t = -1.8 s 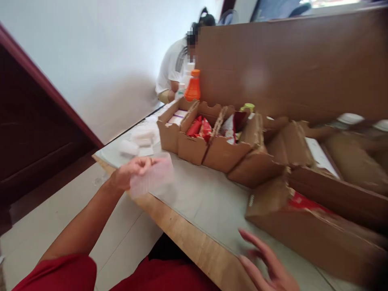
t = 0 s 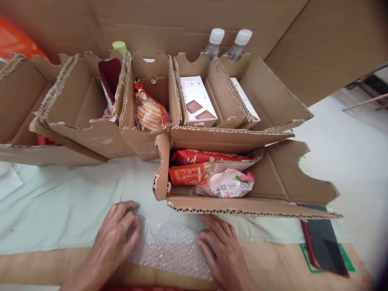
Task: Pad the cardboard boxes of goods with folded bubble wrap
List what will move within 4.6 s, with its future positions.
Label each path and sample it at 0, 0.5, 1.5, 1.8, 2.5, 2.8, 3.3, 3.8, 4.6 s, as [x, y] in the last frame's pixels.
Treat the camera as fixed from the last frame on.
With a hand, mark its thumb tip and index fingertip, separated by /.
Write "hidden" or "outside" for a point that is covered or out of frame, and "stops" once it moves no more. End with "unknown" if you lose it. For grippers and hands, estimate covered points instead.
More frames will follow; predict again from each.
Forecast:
bubble wrap sheet: [170, 247] [149, 268] [137, 203] [132, 208] [130, 216] [134, 210] [136, 216] [133, 215] hidden
left hand: [134, 221]/[133, 229] [108, 226]/[112, 229] [132, 225]/[135, 202] [118, 250]/[123, 233] [119, 248]/[123, 233] [117, 227]/[123, 217] [116, 240]/[125, 230] [111, 234]/[112, 216] [141, 252]/[110, 217]
right hand: [205, 235]/[200, 240] [185, 262]/[181, 242] [150, 252]/[137, 241] [146, 237]/[137, 235] [143, 235]/[140, 233] [147, 227]/[144, 215] [145, 235]/[139, 226] [146, 226]/[139, 217] unknown

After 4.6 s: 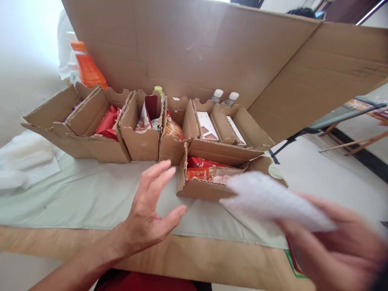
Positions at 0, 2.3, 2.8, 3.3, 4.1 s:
cardboard box of red and pink snack packets: [221, 171] [277, 206] [286, 188] [274, 147] [280, 137]
cardboard box holding a white carton: [242, 129] [242, 129] [242, 129] [242, 129] [252, 151]
left hand: [180, 204]/[176, 172] [239, 263]/[242, 215] [204, 235]/[217, 227] [203, 234]/[217, 228] [200, 237]/[213, 229]

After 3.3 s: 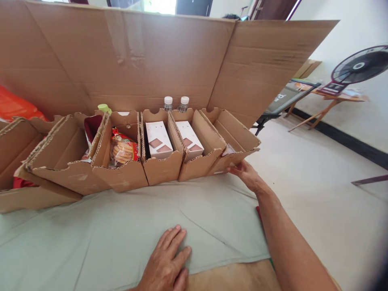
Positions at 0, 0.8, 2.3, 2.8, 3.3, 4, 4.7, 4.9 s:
cardboard box of red and pink snack packets: [230, 142] [229, 133] stops
cardboard box holding a white carton: [197, 144] [198, 155] [165, 193] stops
bubble wrap sheet: outside outside outside outside [120, 275] [153, 290] [155, 267] [161, 266]
left hand: [175, 264]/[190, 250] [166, 274]/[180, 258] [57, 258]/[65, 238] outside outside outside/[89, 248] [97, 274]/[111, 259] [110, 260]/[119, 251]
right hand: [224, 165]/[223, 156] [212, 175]/[205, 175] unknown

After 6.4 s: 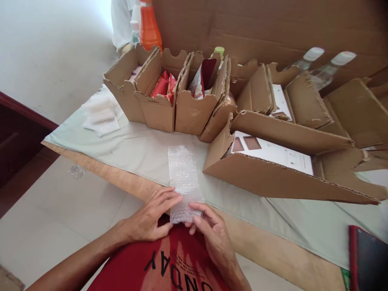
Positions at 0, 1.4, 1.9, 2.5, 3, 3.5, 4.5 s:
cardboard box holding a white carton: [282, 162] [282, 162] [282, 162] [282, 162] [276, 171] [270, 168] [261, 162]
bubble wrap sheet: [184, 184] [183, 177] [181, 179] [215, 219] outside [383, 179] [301, 173]
left hand: [165, 216]/[182, 198] [174, 193]/[177, 182] [170, 181]/[171, 173] [202, 214]/[223, 192] [313, 163]/[333, 180] unknown
right hand: [195, 215]/[188, 205] [191, 199]/[183, 194] [191, 192]/[185, 184] [220, 225]/[216, 212] outside outside [287, 198]/[293, 187]

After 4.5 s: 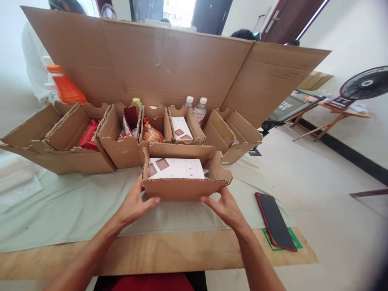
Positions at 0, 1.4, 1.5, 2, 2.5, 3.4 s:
cardboard box holding a white carton: [182, 174] [236, 184] [238, 184] [244, 182] [243, 177] [216, 136]
left hand: [160, 193]/[153, 170] [203, 190]/[193, 168] [207, 200]/[199, 175] [207, 214]/[210, 183] [207, 213]/[211, 182] [205, 212]/[209, 185]
right hand: [204, 194]/[208, 184] [237, 226]/[250, 217] [245, 219]/[260, 210] [239, 210]/[240, 210] [238, 208]/[242, 211] [217, 167]/[218, 166]

